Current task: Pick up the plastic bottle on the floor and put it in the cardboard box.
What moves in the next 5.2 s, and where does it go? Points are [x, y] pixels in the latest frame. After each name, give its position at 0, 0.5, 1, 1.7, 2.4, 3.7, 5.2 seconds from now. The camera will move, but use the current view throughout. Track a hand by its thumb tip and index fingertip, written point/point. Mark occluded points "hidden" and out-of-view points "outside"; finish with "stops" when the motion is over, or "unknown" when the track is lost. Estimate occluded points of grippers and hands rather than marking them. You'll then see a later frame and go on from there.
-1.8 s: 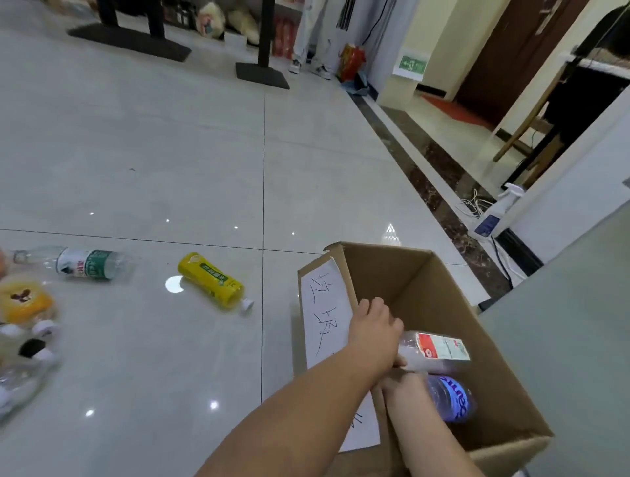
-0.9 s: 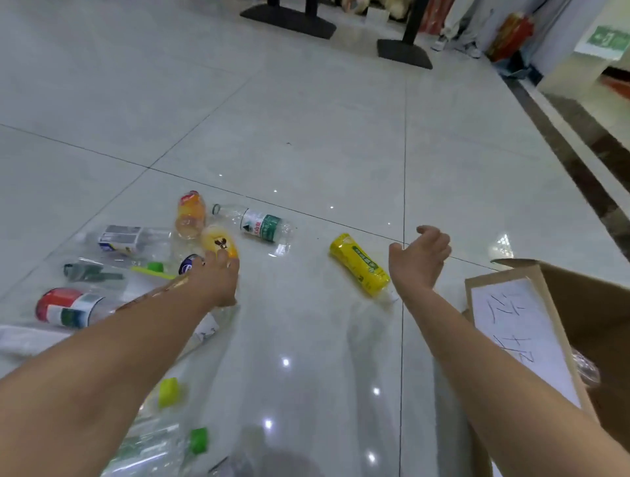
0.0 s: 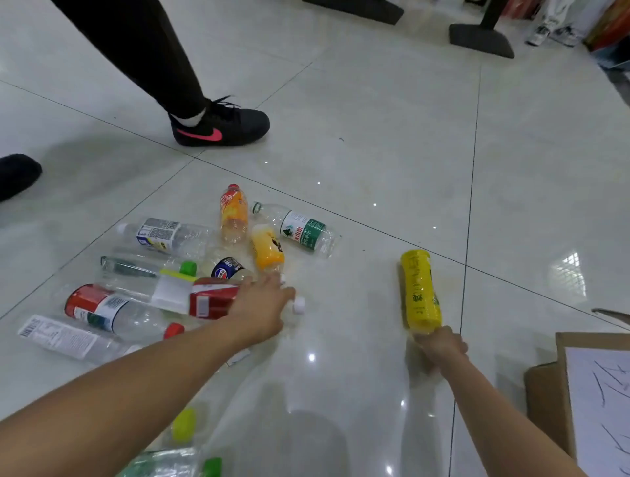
yellow bottle with green lettering: [420, 292] [403, 351] [434, 360] outside outside hidden hidden
bottle with red and gold label: [234, 301] [349, 341] [378, 355] outside outside hidden hidden
clear bottle with white label and white cap: [226, 343] [226, 343] [226, 343] [226, 343] [226, 343] [226, 343] [292, 384]
Pepsi bottle with black cap: [229, 271] [229, 271] [229, 271] [229, 271] [229, 271] [229, 271] [355, 364]
left hand: [277, 314]/[293, 291] [362, 376]/[386, 371] [376, 381]/[379, 380] outside outside [180, 374]/[190, 299] [286, 396]/[313, 385]
right hand: [412, 332]/[440, 335] [364, 399]/[361, 404] [366, 386]/[369, 382] outside outside [268, 326]/[247, 291] outside/[337, 429]

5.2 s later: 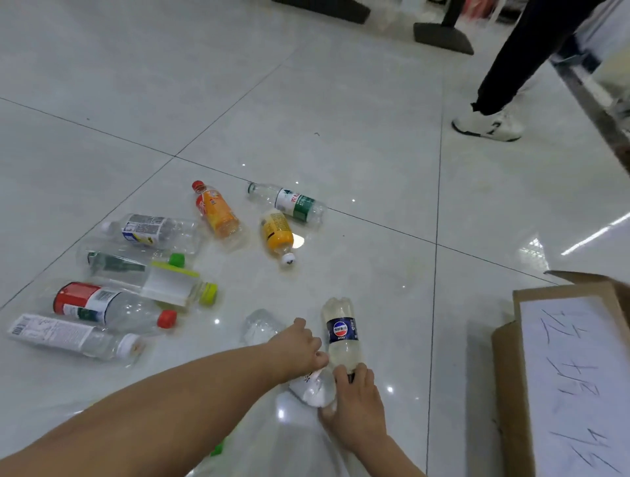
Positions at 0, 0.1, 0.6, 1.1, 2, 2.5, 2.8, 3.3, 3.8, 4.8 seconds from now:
clear bottle with white label and white cap: [285, 356] [305, 358] [302, 352] [323, 342] [511, 276] outside outside hidden hidden hidden
Pepsi bottle with black cap: [343, 336] [359, 349] [366, 368] [375, 362] outside outside outside outside hidden hidden
clear bottle with lime label and yellow cap: [157, 281] [157, 281] [157, 281] [157, 281] [157, 281] [157, 281] [157, 281] [157, 281] [157, 281] [180, 299]
left hand: [281, 368]/[305, 357] [292, 385]/[319, 365] [336, 385]/[283, 356] [329, 366]/[309, 364] [535, 313]/[503, 285] outside outside [564, 348]/[587, 315] [250, 278]/[251, 243] [184, 308]/[205, 287]
right hand: [317, 439]/[329, 393] [318, 430]/[341, 397] [332, 401]/[335, 408] [351, 396]/[339, 398] outside unknown

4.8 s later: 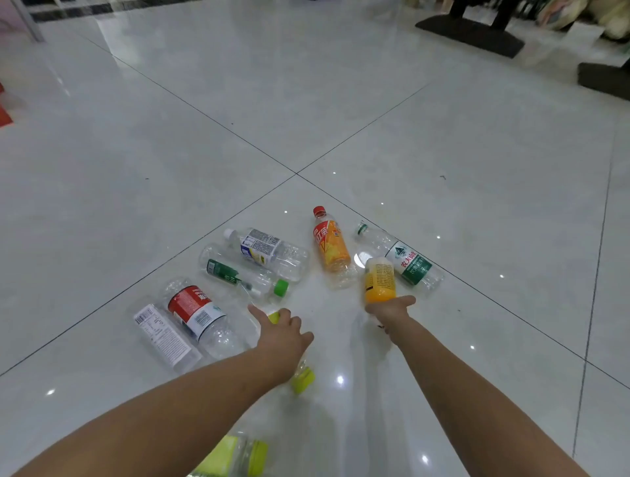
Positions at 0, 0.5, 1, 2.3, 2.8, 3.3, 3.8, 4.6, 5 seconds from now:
clear bottle with lime label and yellow cap: [279, 339] [312, 347] [321, 338] hidden outside hidden hidden hidden hidden
small orange bottle with white cap: [380, 282] [368, 319] [365, 358] hidden hidden hidden hidden hidden hidden
orange-label iced tea bottle with red cap: [332, 244] [332, 244] [332, 244] [332, 244] [332, 244] [332, 244] [332, 244] [329, 251] [359, 285]
water bottle with green and white label: [404, 258] [404, 258] [404, 258] [404, 258] [404, 258] [404, 258] [404, 258] [392, 278] [444, 356]
left hand: [278, 349]/[301, 328] [298, 406]/[313, 343] [326, 388]/[309, 361] outside outside outside [352, 275]/[353, 231] [353, 283]/[340, 261] [355, 312]/[354, 297]
right hand: [365, 302]/[407, 299] [357, 359]/[361, 361] [345, 399]/[357, 399] unknown

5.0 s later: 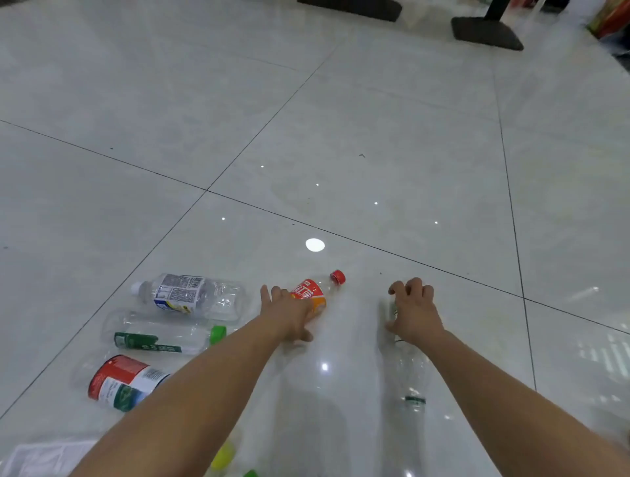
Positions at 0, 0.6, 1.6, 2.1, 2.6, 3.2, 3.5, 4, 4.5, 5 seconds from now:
orange-label iced tea bottle with red cap: [307, 295] [335, 331] [433, 261] outside outside outside outside hidden hidden hidden
water bottle with green and white label: [408, 344] [397, 322] [515, 271] outside outside outside stops
clear bottle with blue, white and yellow label: [187, 295] [187, 295] [187, 295] [187, 295] [187, 295] [187, 295] [187, 295] [187, 295] [187, 295] [201, 294]
left hand: [309, 333]/[303, 315] [342, 341]/[339, 329] [484, 288]/[441, 295] outside outside outside [605, 328]/[596, 292] [165, 320]/[138, 286] [181, 384]/[136, 348] [184, 332]/[143, 310]
right hand: [385, 319]/[392, 290] [416, 370]/[441, 329] [467, 318]/[465, 313] outside outside outside outside [323, 329]/[342, 305] [212, 351]/[186, 302] [235, 339]/[224, 324]

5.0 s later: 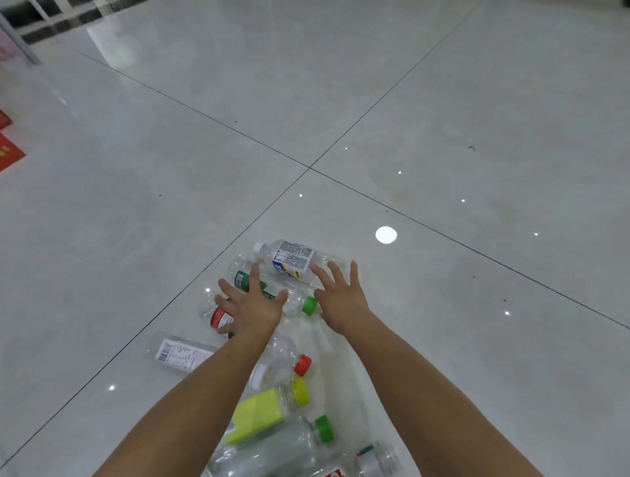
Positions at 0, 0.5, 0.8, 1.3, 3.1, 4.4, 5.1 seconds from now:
clear bottle with green label and green cap: [271, 290] [287, 287] [354, 293] [393, 307] outside hidden hidden
clear bottle with blue, white and yellow label: [298, 261] [364, 297] [409, 327] [435, 331] hidden hidden hidden
left hand: [285, 289]/[256, 263] [323, 304]/[295, 269] [362, 336]/[363, 269] [384, 363]/[367, 341] outside [290, 346]/[277, 291] [283, 407]/[274, 359]
right hand: [324, 305]/[315, 290] [405, 314]/[382, 271] [446, 320]/[415, 292] [416, 347]/[424, 359] unknown

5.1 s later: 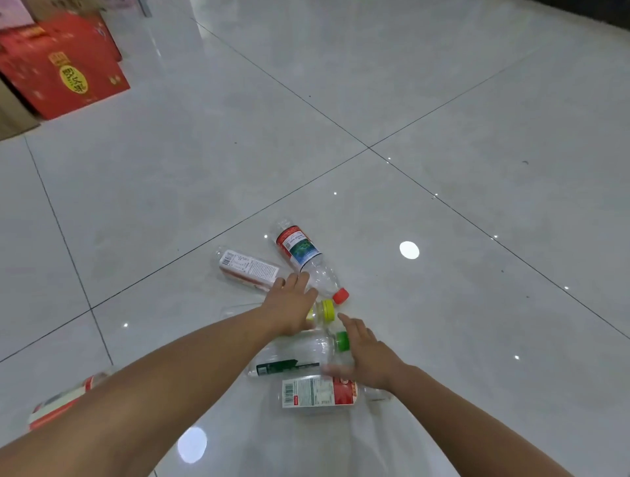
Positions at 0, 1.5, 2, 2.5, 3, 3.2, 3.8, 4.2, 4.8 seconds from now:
clear bottle with lime label and yellow cap: [290, 317] [371, 270] outside outside outside outside outside outside hidden
large clear bottle with green cap: [295, 354] [468, 339] outside hidden hidden hidden hidden hidden hidden
left hand: [316, 321]/[314, 285] [357, 245]/[346, 258] outside unknown
right hand: [320, 369]/[337, 313] [434, 385]/[457, 386] outside unknown

